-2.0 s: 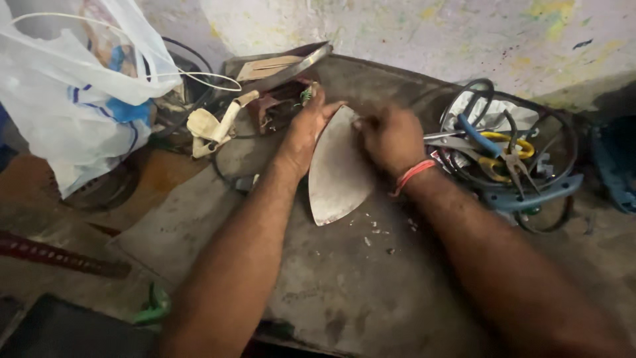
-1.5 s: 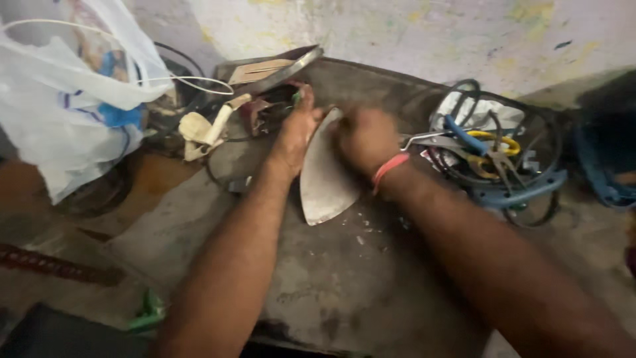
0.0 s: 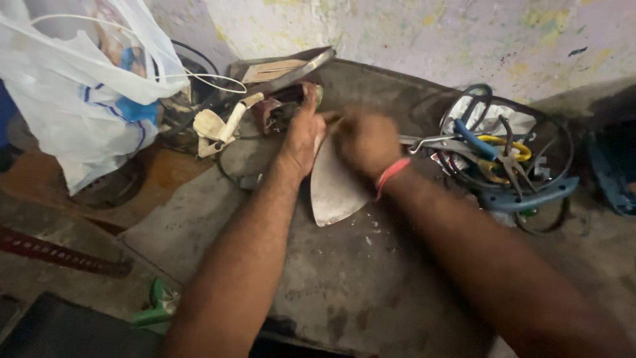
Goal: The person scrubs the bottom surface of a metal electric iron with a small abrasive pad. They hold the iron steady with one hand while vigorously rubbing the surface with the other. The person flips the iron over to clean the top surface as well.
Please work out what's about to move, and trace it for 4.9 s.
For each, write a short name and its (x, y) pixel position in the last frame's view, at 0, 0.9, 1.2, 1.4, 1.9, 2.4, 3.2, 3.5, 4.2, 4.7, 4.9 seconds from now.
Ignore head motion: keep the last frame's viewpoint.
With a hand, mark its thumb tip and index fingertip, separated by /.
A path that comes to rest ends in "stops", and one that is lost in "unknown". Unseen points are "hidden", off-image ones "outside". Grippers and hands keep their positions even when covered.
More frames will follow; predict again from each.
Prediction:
electric iron with metal soleplate: (340, 176) (343, 169) (337, 177) (341, 174) (337, 171) (348, 163) (352, 162) (349, 164) (349, 168) (342, 170) (341, 171)
left hand: (307, 94)/(330, 89) (308, 88)/(355, 114) (308, 88)/(352, 113) (313, 91)/(353, 114) (328, 96)/(351, 114) (346, 127)/(355, 111) stops
right hand: (343, 129)/(340, 120) (351, 117)/(356, 112) (339, 146)/(347, 141) (354, 128)/(360, 121) (341, 164)/(335, 152) (324, 223)/(325, 211) (329, 228)/(331, 216) (328, 229)/(330, 214) (346, 207)/(348, 199) (374, 160)/(387, 153) (353, 172)/(359, 163)

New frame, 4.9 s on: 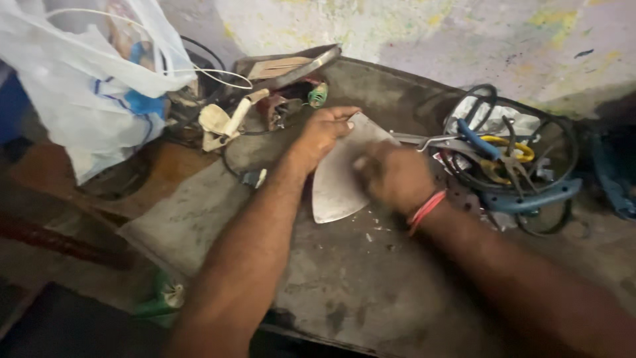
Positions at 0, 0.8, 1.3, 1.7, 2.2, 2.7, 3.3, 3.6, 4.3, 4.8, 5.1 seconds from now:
electric iron with metal soleplate: (345, 170) (341, 172) (350, 163) (338, 172) (356, 159) (346, 170) (342, 173) (348, 164) (342, 175) (342, 175) (347, 172)
small green abrasive pad: hidden hidden hidden hidden hidden (375, 215) (360, 222) (352, 226) hidden hidden hidden
left hand: (351, 128)/(360, 112) (348, 127)/(358, 112) (350, 127)/(360, 111) (348, 128)/(357, 111) (350, 128)/(359, 111) (349, 130)/(359, 114) (349, 132)/(359, 115) (348, 130)/(357, 115) (347, 125)/(356, 112) (328, 91)/(358, 112) (327, 90)/(362, 113)
right hand: (357, 172)/(363, 162) (353, 162)/(360, 160) (347, 171)/(351, 166) (345, 165)/(346, 157) (332, 191)/(337, 178) (374, 171)/(374, 163) (371, 164)/(374, 153) (342, 173)/(344, 162) (361, 140)/(364, 118) (349, 144)/(352, 132) (368, 118)/(376, 110)

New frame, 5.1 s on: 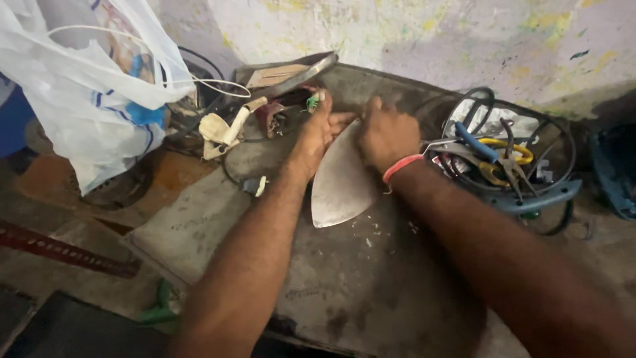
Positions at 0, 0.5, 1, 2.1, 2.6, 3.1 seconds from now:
small green abrasive pad: hidden hidden hidden (376, 148) (362, 148) (352, 134)
left hand: (322, 96)/(357, 118) (321, 96)/(337, 97) (320, 95)/(351, 108) (324, 94)/(353, 106) stops
right hand: (363, 123)/(370, 115) (349, 131)/(358, 120) (340, 144)/(344, 125) (367, 161)/(377, 139) (379, 146)/(375, 140) (361, 164)/(344, 141)

